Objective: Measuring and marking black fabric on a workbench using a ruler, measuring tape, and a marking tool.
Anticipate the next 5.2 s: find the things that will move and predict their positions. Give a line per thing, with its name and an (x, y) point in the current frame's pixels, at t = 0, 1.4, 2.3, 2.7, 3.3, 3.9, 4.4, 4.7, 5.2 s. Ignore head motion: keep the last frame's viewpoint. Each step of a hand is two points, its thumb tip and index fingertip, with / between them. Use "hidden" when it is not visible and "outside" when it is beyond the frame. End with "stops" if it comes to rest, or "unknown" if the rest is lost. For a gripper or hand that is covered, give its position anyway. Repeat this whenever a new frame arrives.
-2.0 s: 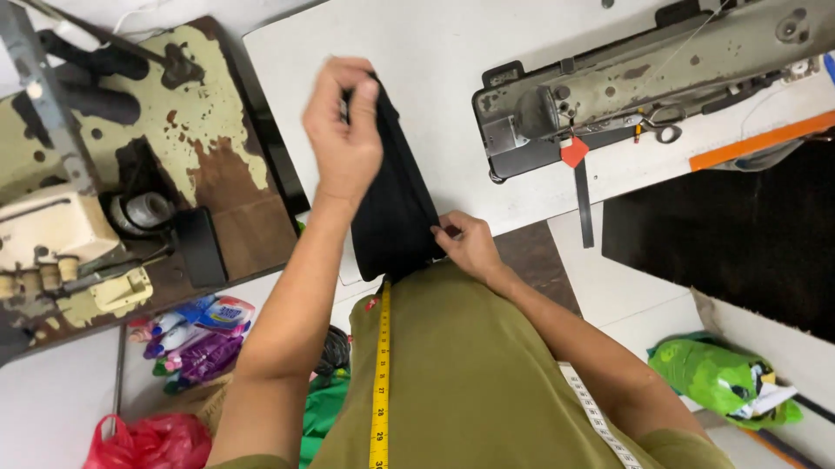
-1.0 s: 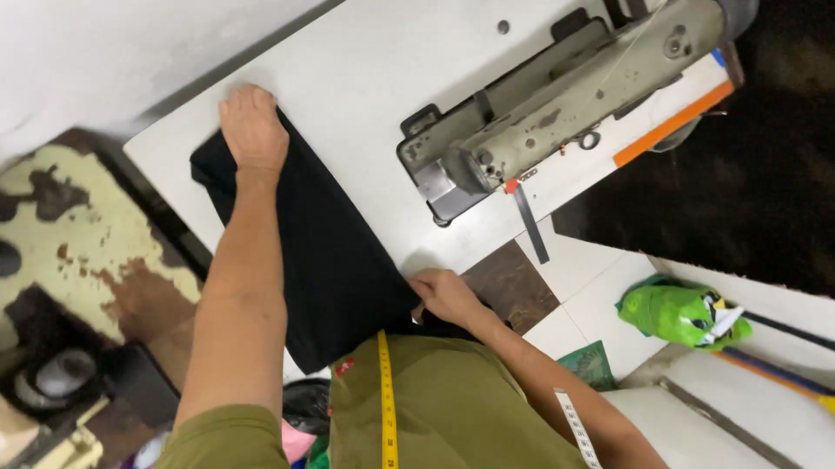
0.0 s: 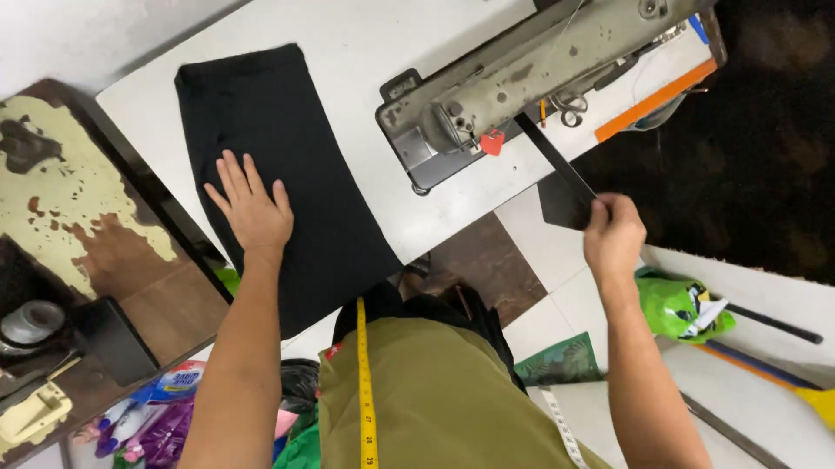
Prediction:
metal ruler: (555, 156) (295, 192) (282, 139) (289, 144) (303, 156) (288, 140) (283, 141) stops
orange tailor's chalk: (492, 142) hidden hidden hidden (478, 149) (351, 209) (351, 217) (345, 215) (264, 90)
left hand: (280, 181)/(246, 155) (183, 120)/(134, 95) (300, 157)/(268, 103) (306, 163)/(265, 102) (311, 162)/(267, 100) (308, 166)/(262, 101) stops
right hand: (598, 206)/(598, 203) (251, 85)/(239, 41) (329, 171)/(313, 139) (482, 158)/(499, 137) (472, 152)/(487, 143) (361, 218)/(366, 220) (361, 230)/(363, 224) (354, 227)/(358, 223) (274, 103)/(281, 101)

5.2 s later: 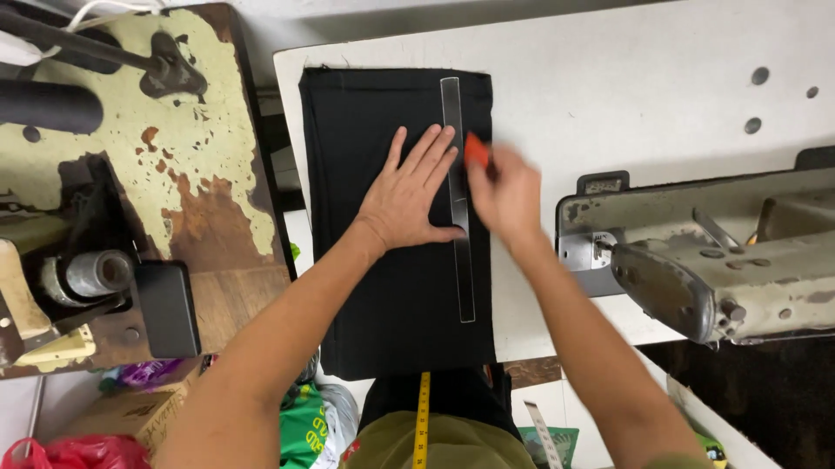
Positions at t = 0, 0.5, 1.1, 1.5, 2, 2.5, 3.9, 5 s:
black fabric trousers: (398, 261) (398, 261) (398, 261) (398, 261) (398, 261) (403, 188) (387, 221) (387, 221)
metal ruler: (458, 199) (459, 201) (460, 211) (462, 213) (464, 213) (490, 211) (482, 238) (479, 216)
orange tailor's chalk: (476, 151) (477, 111) (485, 282) (486, 303) hidden hidden (558, 350) (501, 219)
left hand: (463, 238)/(456, 148) (465, 236)/(453, 148) (466, 240)/(453, 151) (467, 242)/(453, 151) (476, 264)/(457, 190) (486, 265)/(460, 205) (485, 291)/(484, 215) (480, 283)/(480, 207)
right hand: (470, 161)/(477, 160) (478, 120)/(479, 119) (483, 290)/(489, 299) (484, 318)/(489, 327) (461, 330)/(481, 317) (516, 317)/(527, 314) (556, 346)/(559, 333) (503, 224)/(512, 238)

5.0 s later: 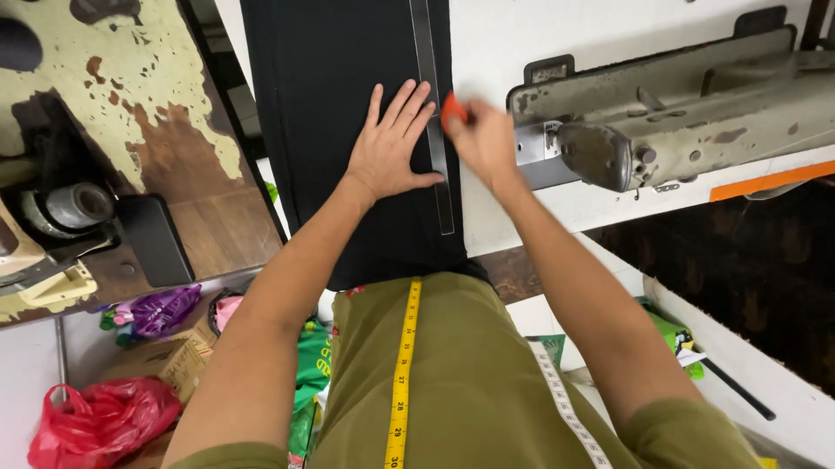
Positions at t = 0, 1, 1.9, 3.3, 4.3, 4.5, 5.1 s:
black fabric trousers: (339, 117) (339, 117) (339, 117) (339, 117) (339, 117) (339, 117) (370, 121)
metal ruler: (432, 111) (426, 128) (421, 178) (436, 152) (438, 155) (433, 167) (546, 224)
orange tailor's chalk: (453, 111) (471, 239) (492, 258) (474, 226) (468, 201) (489, 274) (577, 316)
left hand: (442, 178)/(432, 102) (452, 202)/(438, 131) (458, 232)/(434, 182) (458, 205)/(446, 132) (456, 203)/(446, 131) (459, 221)/(441, 150) (465, 226)/(439, 170)
right hand: (455, 115)/(465, 130) (472, 242)/(477, 252) (497, 243)/(487, 259) (468, 232)/(475, 228) (464, 211)/(472, 215) (484, 275)/(483, 266) (580, 319)/(575, 321)

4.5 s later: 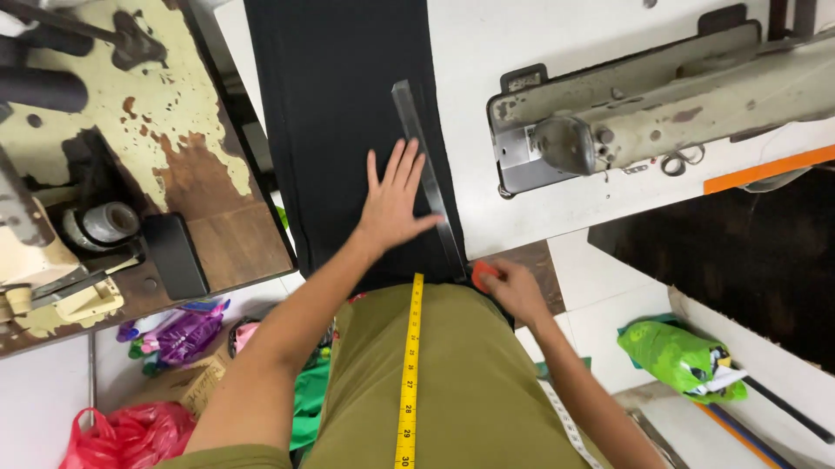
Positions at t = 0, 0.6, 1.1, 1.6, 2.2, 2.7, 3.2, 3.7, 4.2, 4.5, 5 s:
black fabric trousers: (346, 130) (365, 137) (414, 156) (411, 134) (392, 104) (386, 119) (372, 124) (393, 184) (392, 205) (389, 193) (392, 202)
metal ruler: (432, 182) (548, 233) (570, 87) (597, 97) stops
orange tailor's chalk: (483, 274) (577, 315) (603, 177) (595, 176) stops
left hand: (446, 220)/(425, 155) (453, 225)/(425, 175) (459, 49)/outside (385, 129)/(372, 84) (377, 98)/(364, 44) (373, 81)/(341, 31) (417, 237)/(403, 204) (382, 271)/(384, 269) (348, 298)/(343, 298) (342, 300)/(345, 296) (360, 304)/(368, 301)
right hand: (476, 274)/(477, 267) (581, 317)/(577, 321) (594, 182)/(608, 181) (499, 249)/(510, 245) (451, 244)/(447, 245) (452, 231)/(451, 235) (474, 238)/(472, 239) (490, 248)/(477, 241) (491, 269)/(480, 266) (504, 257)/(493, 255) (483, 257)/(474, 245)

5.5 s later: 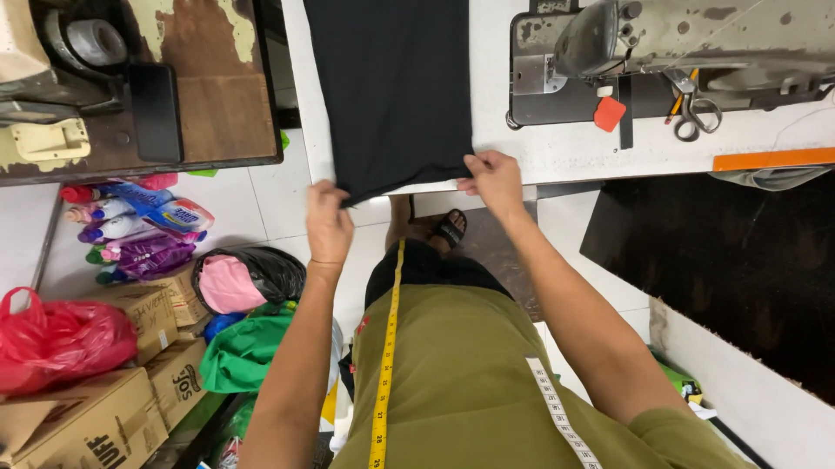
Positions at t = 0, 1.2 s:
left hand: (336, 202)/(341, 194) (322, 195)/(322, 178)

